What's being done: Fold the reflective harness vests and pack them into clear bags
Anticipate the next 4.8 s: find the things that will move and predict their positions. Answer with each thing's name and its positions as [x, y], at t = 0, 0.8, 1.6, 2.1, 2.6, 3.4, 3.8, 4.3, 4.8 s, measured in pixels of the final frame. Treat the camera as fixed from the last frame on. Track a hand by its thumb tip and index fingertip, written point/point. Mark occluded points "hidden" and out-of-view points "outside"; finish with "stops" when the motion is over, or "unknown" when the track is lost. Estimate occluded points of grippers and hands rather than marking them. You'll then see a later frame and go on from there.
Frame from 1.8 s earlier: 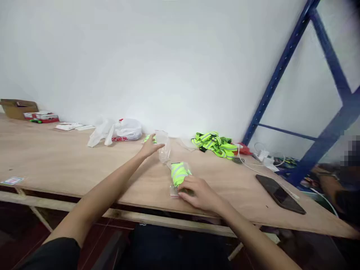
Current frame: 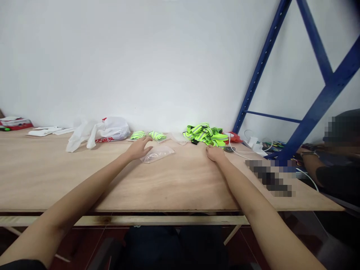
empty clear plastic bag: [157, 154] [142, 147] [126, 152] stops
neon reflective harness vest: hidden [207, 138] [188, 124] [188, 133] [170, 136] [169, 168] [169, 169] [171, 168] [175, 172]
neon reflective harness vest: hidden hidden [195, 164] [218, 185] [220, 184] [208, 166] [216, 165] [209, 124] [203, 136]
left hand: [153, 148]/[153, 141] [138, 154]/[139, 153] [167, 155]/[163, 136] [196, 134]/[192, 130] [160, 118]/[162, 119] [168, 165]/[173, 165] [168, 166]/[173, 167] [170, 167]/[174, 168] [176, 176]/[184, 155]
right hand: [207, 149]/[207, 149] [206, 151]/[209, 147] [204, 84]/[206, 87] [182, 100]/[185, 100] [210, 185]/[206, 161] [204, 160]/[202, 156] [207, 155]/[202, 151] [210, 122]/[216, 117] unknown

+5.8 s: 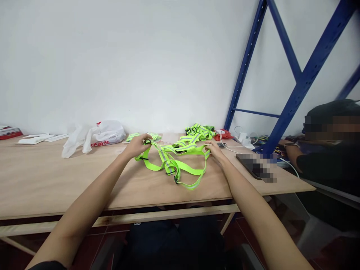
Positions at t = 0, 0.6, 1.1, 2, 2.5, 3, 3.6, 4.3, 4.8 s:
neon reflective harness vest: [174, 159] [179, 159] [179, 160] [173, 155] [176, 151] [178, 164] [177, 166] [177, 153] [181, 152]
left hand: [150, 144]/[153, 139] [154, 140]/[152, 134] [155, 141]/[154, 141] [124, 122]/[125, 125] [110, 116]/[115, 123] [133, 143]/[127, 141] [162, 162]/[164, 161] [153, 140]/[149, 144] [141, 130]/[137, 134]
right hand: [205, 147]/[206, 143] [206, 142]/[207, 142] [189, 145]/[189, 145] [211, 161]/[202, 155] [223, 140]/[214, 144] [230, 148]/[232, 155] [193, 167]/[192, 165] [198, 144]/[204, 145] [233, 137]/[232, 136]

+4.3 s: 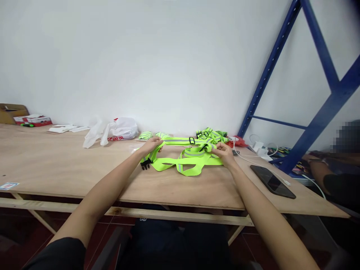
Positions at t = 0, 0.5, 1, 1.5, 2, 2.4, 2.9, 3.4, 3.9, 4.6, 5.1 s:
neon reflective harness vest: [188, 155] [192, 155] [184, 156] [178, 158] [177, 159] [176, 158] [176, 158] [179, 156] [181, 156] [182, 151] [185, 158]
left hand: [166, 140]/[161, 143] [155, 129]/[151, 132] [128, 118]/[127, 120] [144, 127]/[144, 124] [146, 150]/[142, 148] [144, 148]/[141, 146] [157, 157]/[158, 151] [154, 159]/[155, 149] [153, 160]/[149, 156] [152, 146]/[151, 139] [156, 154]/[153, 151]
right hand: [211, 149]/[217, 150] [249, 145]/[248, 145] [255, 144]/[252, 149] [228, 146]/[230, 151] [225, 147]/[226, 151] [223, 147]/[224, 149] [199, 158]/[201, 161] [207, 152]/[210, 156] [211, 149]/[215, 153] [221, 146]/[227, 150] [222, 145]/[228, 150]

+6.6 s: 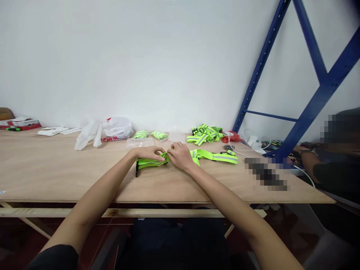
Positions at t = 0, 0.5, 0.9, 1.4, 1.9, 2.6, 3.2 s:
neon reflective harness vest: [190, 156] [192, 156] [183, 154] [182, 156] [181, 156] [184, 154] [178, 156]
left hand: [164, 161]/[166, 157] [162, 154]/[165, 155] [164, 145]/[162, 153] [151, 133]/[151, 137] unknown
right hand: [168, 153]/[168, 154] [170, 152]/[168, 150] [167, 164]/[160, 155] [168, 166]/[158, 162] [169, 167]/[158, 160] [168, 160]/[163, 156] [186, 160]/[185, 156]

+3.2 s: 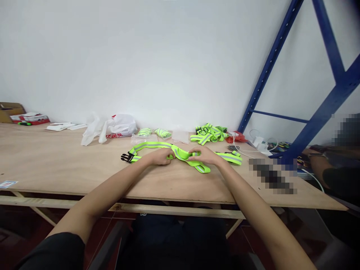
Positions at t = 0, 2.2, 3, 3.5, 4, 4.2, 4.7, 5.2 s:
neon reflective harness vest: [181, 154] [186, 160] [185, 161] [182, 161] [187, 155] [189, 154] [187, 161] [189, 158]
left hand: [169, 161]/[175, 159] [178, 170]/[164, 162] [182, 153]/[186, 149] [184, 159]/[185, 147] [182, 156]/[179, 154] [185, 155]/[178, 154] [186, 156]/[178, 153] [184, 141]/[182, 147]
right hand: [189, 158]/[188, 155] [199, 154]/[199, 153] [197, 156]/[191, 148] [195, 156]/[196, 156] [213, 140]/[208, 140] [219, 139]/[213, 139] [225, 176]/[224, 176] unknown

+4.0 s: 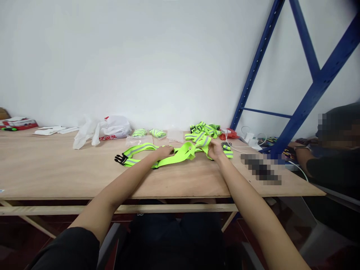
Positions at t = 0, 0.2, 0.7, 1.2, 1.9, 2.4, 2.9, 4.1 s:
neon reflective harness vest: [181, 153] [183, 153] [181, 159] [183, 157] [185, 156] [186, 155] [189, 154] [190, 160]
left hand: [177, 155]/[174, 153] [179, 154]/[172, 153] [180, 154]/[172, 152] [178, 140]/[176, 146] [168, 134]/[167, 132] [163, 134]/[159, 138] [159, 128]/[156, 128] [165, 138]/[165, 121]
right hand: [205, 138]/[201, 137] [210, 136]/[205, 136] [216, 171]/[216, 171] unknown

